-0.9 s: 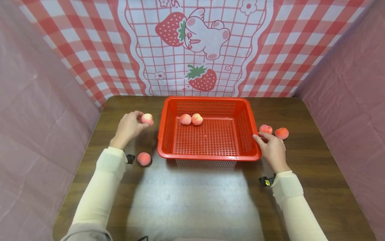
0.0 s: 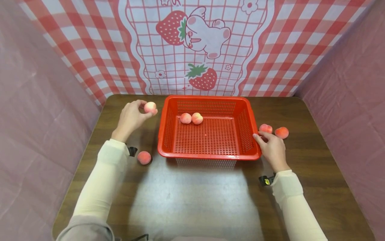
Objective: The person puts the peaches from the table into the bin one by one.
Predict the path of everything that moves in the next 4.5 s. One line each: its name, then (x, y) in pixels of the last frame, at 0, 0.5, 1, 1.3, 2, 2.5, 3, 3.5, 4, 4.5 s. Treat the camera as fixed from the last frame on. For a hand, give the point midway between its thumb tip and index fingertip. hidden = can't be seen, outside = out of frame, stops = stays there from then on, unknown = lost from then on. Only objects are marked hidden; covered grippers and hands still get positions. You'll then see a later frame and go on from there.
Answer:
pink and yellow peach: (150, 108) (154, 103) (158, 100) (164, 97) (174, 93) (183, 94) (191, 99) (194, 103) (199, 107) (202, 111)
left hand: (156, 108) (159, 104) (163, 100) (169, 98) (180, 94) (188, 95) (195, 100) (200, 103) (203, 108) (206, 111)

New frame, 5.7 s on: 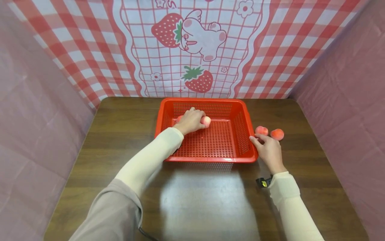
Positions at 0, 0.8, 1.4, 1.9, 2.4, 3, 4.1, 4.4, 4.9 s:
left hand: (210, 121) (208, 120) (207, 118) (199, 115) (199, 112) (191, 112) (161, 118) (157, 125) (155, 137)

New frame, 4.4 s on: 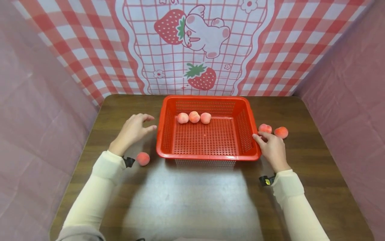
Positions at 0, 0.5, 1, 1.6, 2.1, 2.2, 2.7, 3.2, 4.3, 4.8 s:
pink peach: (143, 159) (143, 159) (143, 159) (143, 159) (144, 159) (144, 159) (145, 159) (146, 156) (143, 130) (145, 122)
left hand: (160, 123) (158, 134) (154, 147) (149, 156) (147, 158) (147, 158) (149, 157) (150, 154) (147, 129) (147, 122)

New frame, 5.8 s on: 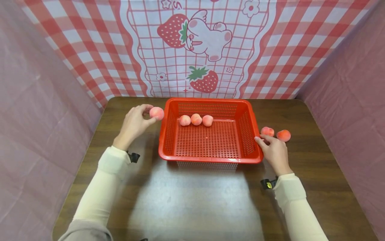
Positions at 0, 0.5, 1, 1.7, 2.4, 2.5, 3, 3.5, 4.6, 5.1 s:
pink peach: (156, 114) (162, 109) (168, 106) (179, 102) (190, 103) (192, 103) (198, 107) (207, 109) (220, 118) (220, 121)
left hand: (159, 113) (165, 109) (171, 106) (182, 101) (193, 103) (195, 103) (201, 106) (210, 109) (224, 117) (225, 120)

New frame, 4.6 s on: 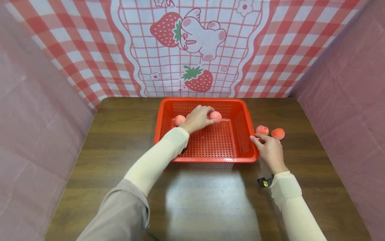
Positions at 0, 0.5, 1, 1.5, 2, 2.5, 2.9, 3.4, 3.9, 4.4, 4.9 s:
left hand: (219, 117) (220, 119) (218, 120) (217, 120) (216, 118) (211, 117) (206, 113) (192, 106) (181, 105) (171, 108) (165, 116)

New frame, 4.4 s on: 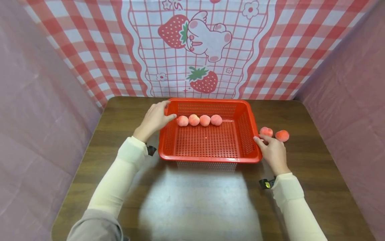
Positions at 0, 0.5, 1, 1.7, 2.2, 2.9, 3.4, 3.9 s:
left hand: (177, 108) (170, 115) (167, 119) (168, 123) stops
right hand: (259, 136) (259, 136) (259, 136) (259, 137) (263, 136) (279, 135) (280, 141) (280, 145)

